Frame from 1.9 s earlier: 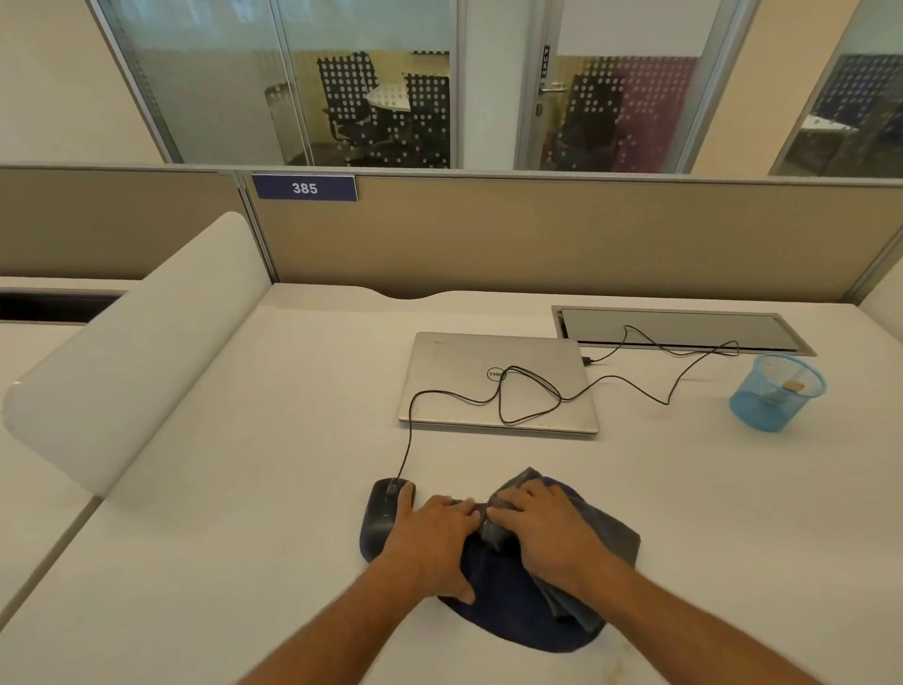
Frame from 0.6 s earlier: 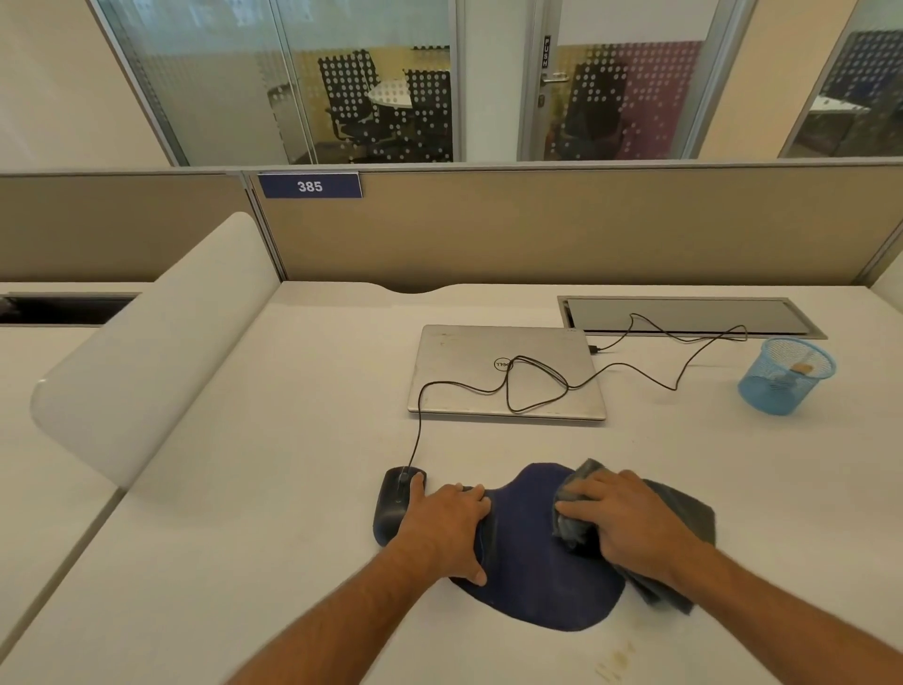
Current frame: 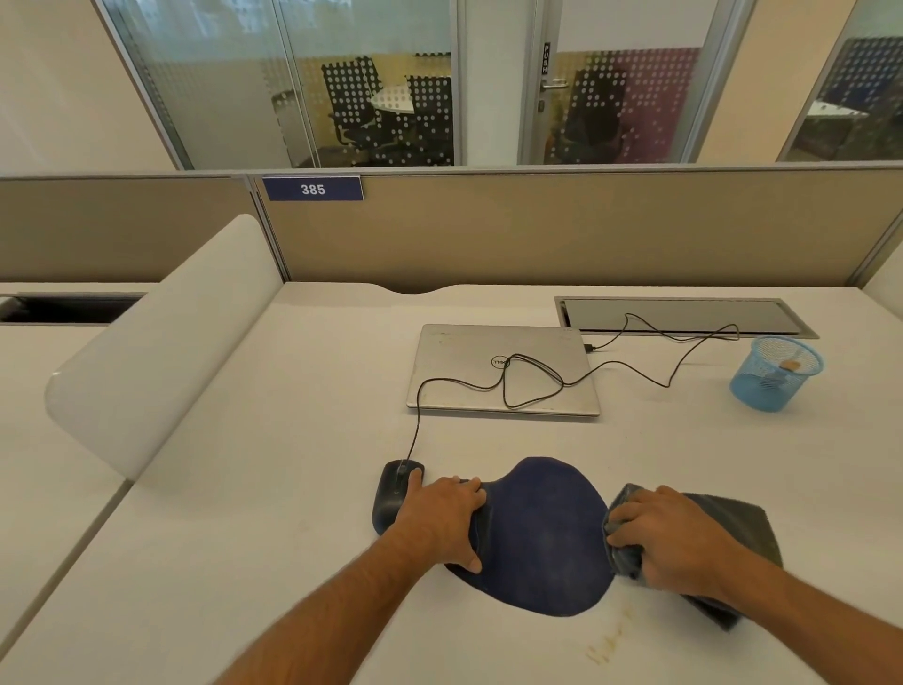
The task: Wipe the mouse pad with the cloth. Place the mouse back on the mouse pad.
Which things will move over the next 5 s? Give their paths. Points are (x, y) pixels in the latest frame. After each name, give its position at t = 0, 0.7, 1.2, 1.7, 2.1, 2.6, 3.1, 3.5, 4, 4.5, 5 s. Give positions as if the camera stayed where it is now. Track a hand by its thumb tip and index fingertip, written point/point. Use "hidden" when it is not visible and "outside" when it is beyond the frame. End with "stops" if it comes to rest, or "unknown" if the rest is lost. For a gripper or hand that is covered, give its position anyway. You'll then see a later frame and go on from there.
dark gray cloth: (703, 545) (711, 564) (651, 557) (603, 559) (693, 599) (706, 623) (751, 682) outside outside outside (801, 573)
left hand: (484, 561)/(484, 499) (484, 561)/(483, 501) (483, 562)/(483, 500) (484, 562)/(483, 501) (483, 561)/(484, 502) (481, 562)/(483, 505) (480, 554)/(488, 509) (679, 604)/(674, 548) (748, 605)/(714, 555) (804, 567)/(794, 542) (745, 511)/(735, 498)
right hand: (645, 579)/(618, 563) (641, 615)/(623, 588) (599, 624)/(560, 594) (556, 621)/(519, 604) (650, 594)/(604, 577) (649, 653)/(598, 618) outside outside outside outside/(893, 558) (803, 557)/(789, 540)

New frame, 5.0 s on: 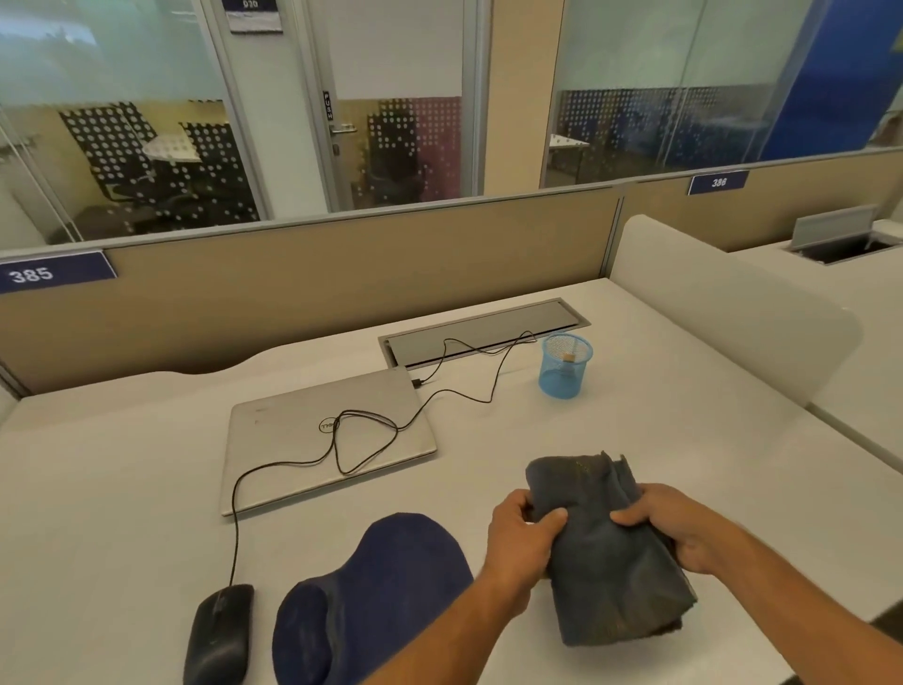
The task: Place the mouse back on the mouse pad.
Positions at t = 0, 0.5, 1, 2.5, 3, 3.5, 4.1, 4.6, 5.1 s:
dark gray cloth: (607, 551) (636, 507) (668, 507) (672, 494) stops
navy blue mouse pad: (374, 607) (374, 607) (374, 607) (383, 617) (383, 619) (488, 554) (546, 533) (536, 537) (536, 537)
left hand: (562, 507)/(553, 496) (594, 504)/(579, 471) (636, 500)/(609, 476) (334, 635)/(298, 564) (339, 619)/(303, 569) (415, 547)/(418, 522) (470, 528)/(461, 501) (469, 513)/(452, 480) (307, 502)/(279, 475)
right hand: (612, 526)/(602, 514) (643, 479)/(630, 469) (679, 476)/(670, 460) (428, 561)/(454, 531) (461, 566)/(455, 566) (554, 507)/(545, 508) (599, 491)/(599, 489) (532, 474)/(539, 444) (346, 500)/(377, 450)

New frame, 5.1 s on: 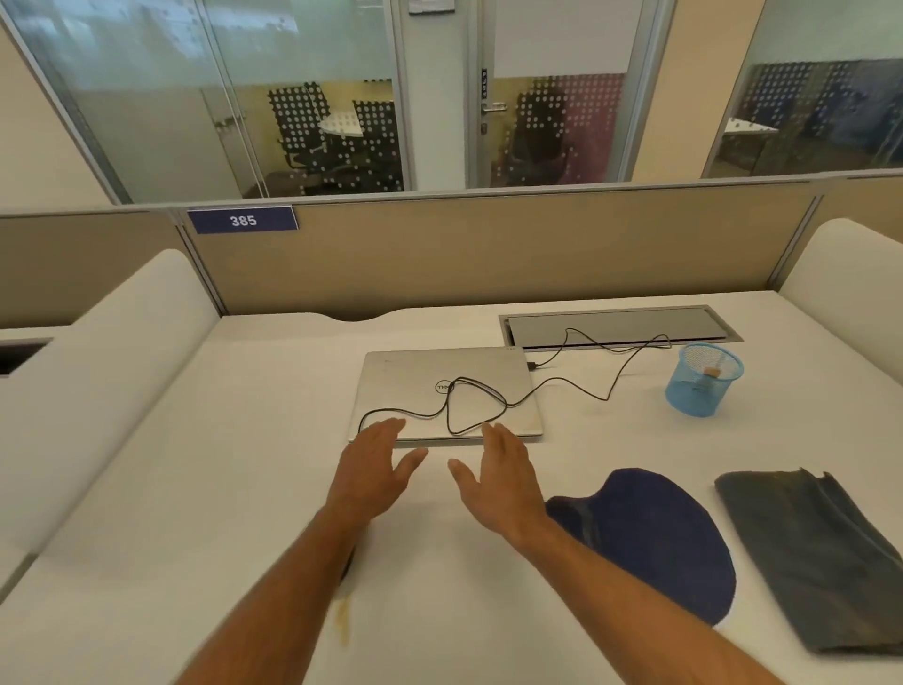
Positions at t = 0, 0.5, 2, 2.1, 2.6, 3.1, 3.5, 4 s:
black wired mouse: (347, 562) (315, 549) (458, 454) (488, 451) (608, 457) (650, 492) (658, 512) (658, 517)
left hand: (420, 448)/(400, 419) (297, 498)/(280, 475) (410, 474)/(392, 445) (437, 472)/(417, 442) (505, 482)/(482, 446) (521, 495)/(494, 455) stops
right hand: (455, 456)/(488, 419) (310, 522)/(347, 473) (444, 477)/(447, 428) (471, 471)/(475, 424) (584, 473)/(591, 429) (626, 503)/(633, 460) (633, 528)/(635, 481) (633, 527)/(635, 485)

